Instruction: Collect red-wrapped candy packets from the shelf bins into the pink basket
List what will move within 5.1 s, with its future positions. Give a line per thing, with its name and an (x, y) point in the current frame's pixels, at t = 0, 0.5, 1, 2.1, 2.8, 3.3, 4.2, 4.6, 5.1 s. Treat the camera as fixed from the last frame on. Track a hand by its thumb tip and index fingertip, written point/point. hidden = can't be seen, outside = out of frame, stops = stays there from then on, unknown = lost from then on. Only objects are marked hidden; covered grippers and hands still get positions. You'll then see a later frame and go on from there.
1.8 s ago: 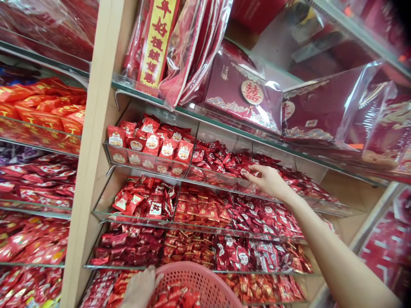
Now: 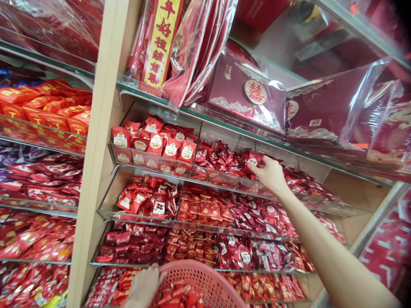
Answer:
pink plastic basket: (195, 289) (197, 294) (197, 295) (197, 295) (197, 297) (198, 299) outside outside outside
handful of dark red candy packets: (253, 162) (249, 162) (244, 163) (240, 163) (237, 163) (244, 161) (216, 275) outside outside
right hand: (250, 164)/(254, 164) (246, 167)/(252, 167) (234, 171)/(234, 165) (236, 162)/(236, 163) (235, 169)/(237, 164) (239, 161)/(239, 159) (219, 294)/(209, 274) outside outside

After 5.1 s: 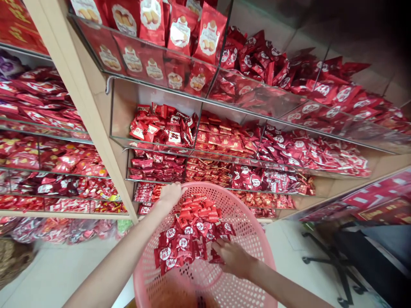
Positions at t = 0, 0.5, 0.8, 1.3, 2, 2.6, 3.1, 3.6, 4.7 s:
handful of dark red candy packets: (216, 253) (204, 246) (202, 246) (206, 248) (206, 244) stops
right hand: (223, 263)/(214, 251) (212, 245)/(205, 239) (206, 251)/(202, 239) (214, 271)/(202, 238) (215, 247)/(208, 236) (214, 255)/(210, 236) (215, 254)/(214, 236) (211, 253)/(208, 235) (228, 226)/(226, 228)

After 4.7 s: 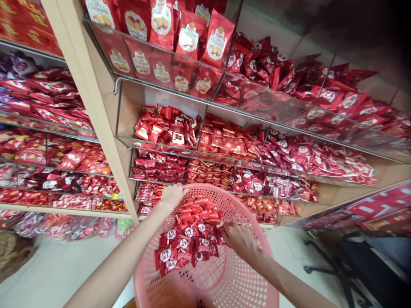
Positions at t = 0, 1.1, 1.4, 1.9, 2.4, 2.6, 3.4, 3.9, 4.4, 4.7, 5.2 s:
pink plastic basket: (205, 255) (212, 208) (208, 204) (208, 203) (208, 202) stops
right hand: (229, 230)/(227, 231) (303, 56)/(301, 56) (272, 64)/(296, 61) (282, 76)/(291, 72) (286, 71)/(297, 69) (295, 92)/(305, 80) (324, 49)/(323, 54) (271, 72)/(296, 55) (271, 81)/(283, 71) (268, 79)/(281, 72) (283, 62)/(287, 70)

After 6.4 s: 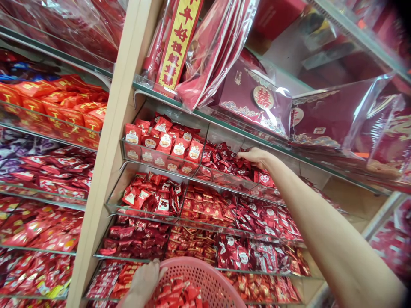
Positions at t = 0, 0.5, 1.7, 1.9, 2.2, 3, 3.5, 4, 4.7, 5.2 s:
pink plastic basket: (192, 287) (192, 287) (193, 290) (193, 291) (193, 293) outside outside outside outside outside
handful of dark red candy packets: hidden (236, 159) (234, 161) (233, 161) (233, 161) (219, 277) outside outside outside outside
right hand: (236, 159)/(240, 159) (234, 161)/(234, 152) (232, 169)/(232, 149) (231, 169)/(229, 149) (230, 169)/(230, 149) (227, 299)/(217, 245) outside outside outside outside

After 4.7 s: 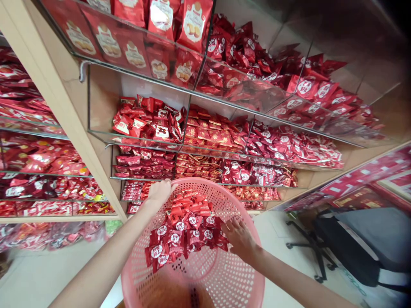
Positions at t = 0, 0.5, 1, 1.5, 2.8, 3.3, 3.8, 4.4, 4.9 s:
pink plastic basket: (193, 251) (194, 249) (194, 243) (199, 209) (197, 193) (197, 192) (198, 193) (200, 206) (196, 239)
handful of dark red candy packets: hidden hidden hidden hidden hidden (244, 40) (225, 47) (265, 12) (209, 200)
right hand: (232, 246)/(223, 227) (223, 261)/(214, 248) (225, 267)/(216, 252) (253, 134)/(240, 133) (250, 63)/(231, 46) (242, 55)/(241, 34) (221, 60)/(224, 44) (255, 26)/(267, 6) (204, 204)/(203, 191)

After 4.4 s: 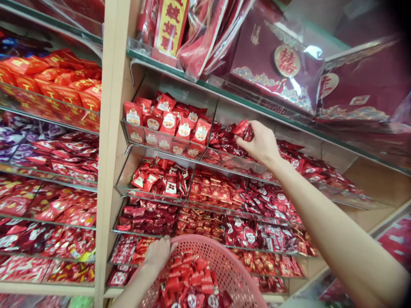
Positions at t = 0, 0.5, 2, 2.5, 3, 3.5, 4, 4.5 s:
pink plastic basket: (202, 276) outside outside outside outside (199, 285) (199, 261) (199, 256)
handful of dark red candy packets: (243, 131) (213, 268) (195, 304) (206, 306) (206, 306) hidden hidden hidden
right hand: (238, 136)/(244, 127) (208, 273)/(206, 255) outside/(191, 302) (221, 302)/(221, 287) outside/(211, 298) (236, 200)/(231, 195) (236, 154)/(229, 144) (235, 144)/(235, 138)

